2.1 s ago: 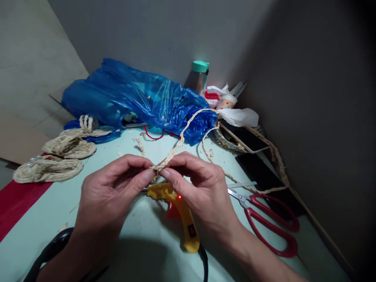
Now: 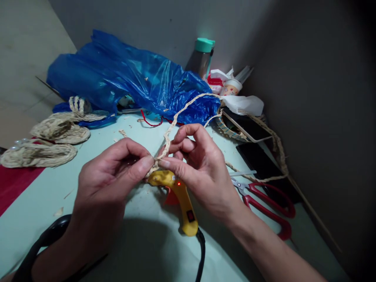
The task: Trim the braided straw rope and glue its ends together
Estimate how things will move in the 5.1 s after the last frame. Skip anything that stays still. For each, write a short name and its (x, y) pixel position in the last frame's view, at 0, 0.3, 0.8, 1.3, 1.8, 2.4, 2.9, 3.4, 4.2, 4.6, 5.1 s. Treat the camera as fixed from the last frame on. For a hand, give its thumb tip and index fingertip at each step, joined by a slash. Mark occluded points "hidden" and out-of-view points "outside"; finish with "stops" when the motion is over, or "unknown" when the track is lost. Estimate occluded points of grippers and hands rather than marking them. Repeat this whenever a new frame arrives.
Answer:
braided straw rope: (173, 125) (175, 127) (176, 129) (180, 123) (182, 124) (182, 125) (180, 128) (182, 128) (181, 128) (182, 127) (181, 120)
left hand: (154, 156)/(150, 164) (155, 157)/(154, 162) (152, 153)/(151, 153) (148, 166)/(151, 154) (145, 160)/(150, 153) (149, 155)/(150, 160) unknown
right hand: (154, 155)/(181, 143) (157, 157)/(181, 141) (155, 159)/(180, 143) (160, 155)/(174, 139) (159, 155)/(172, 151) (159, 155)/(175, 153) (161, 152)/(173, 149) (168, 147)/(177, 145) (164, 152)/(175, 147) (162, 157)/(172, 146) (170, 148)/(169, 145)

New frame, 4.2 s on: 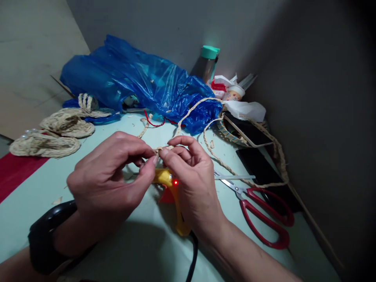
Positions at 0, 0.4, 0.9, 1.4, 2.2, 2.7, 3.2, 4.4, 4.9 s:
braided straw rope: (179, 126) (181, 125) (180, 117) (176, 113) (178, 116) (177, 119) (175, 116) (192, 113) (181, 117)
right hand: (162, 147)/(173, 144) (160, 152)/(170, 143) (167, 144)/(167, 140) (160, 153)/(161, 150) (157, 158)/(152, 161) (151, 165)/(148, 150) (162, 154)/(161, 142) (161, 152)/(152, 153) (162, 152)/(159, 148)

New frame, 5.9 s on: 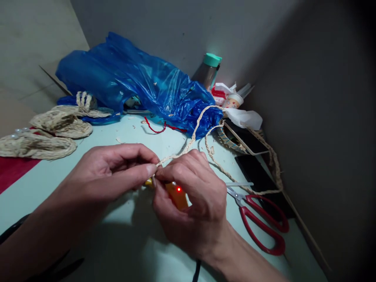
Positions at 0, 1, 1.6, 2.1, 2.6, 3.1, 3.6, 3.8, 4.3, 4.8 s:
braided straw rope: (193, 139) (182, 133) (185, 130) (187, 129) (187, 126) (209, 118) (227, 110) hidden hidden hidden
left hand: (154, 167)/(156, 170) (155, 159)/(151, 149) (155, 163)/(155, 144) (159, 174)/(158, 168) (150, 172)/(146, 172) (156, 169)/(158, 174) (150, 155)/(156, 175) unknown
right hand: (162, 176)/(157, 192) (166, 169)/(163, 175) (161, 168)/(159, 169) (169, 166)/(166, 166) (168, 168)/(165, 170) (163, 172)/(164, 183) (173, 171)/(176, 200) unknown

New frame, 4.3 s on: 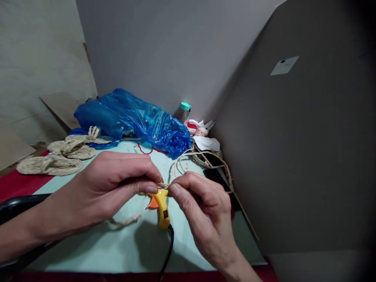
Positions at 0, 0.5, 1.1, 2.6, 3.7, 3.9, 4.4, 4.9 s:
braided straw rope: (172, 167) (184, 167) (191, 169) (182, 167) (175, 160) (158, 161) (182, 138) (188, 144)
left hand: (158, 179)/(163, 189) (170, 190)/(172, 197) (173, 187)/(178, 199) (170, 186)/(170, 195) (152, 176)/(160, 181) (153, 160)/(158, 170) (151, 150)/(157, 148) (148, 153)/(155, 147)
right hand: (171, 186)/(172, 206) (182, 195)/(179, 207) (186, 198)/(185, 206) (169, 198)/(174, 201) (161, 180)/(158, 181) (162, 160)/(161, 167) (193, 137)/(195, 142) (207, 144)/(208, 150)

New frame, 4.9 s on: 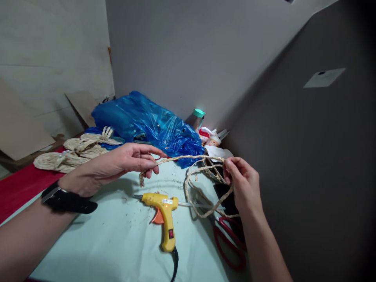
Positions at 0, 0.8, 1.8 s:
braided straw rope: (203, 157) (197, 150) (212, 154)
left hand: (160, 164)/(167, 157) (155, 161)/(159, 146) (172, 177)/(170, 178)
right hand: (224, 159)/(223, 165) (204, 179)/(203, 159) (184, 196)/(177, 187)

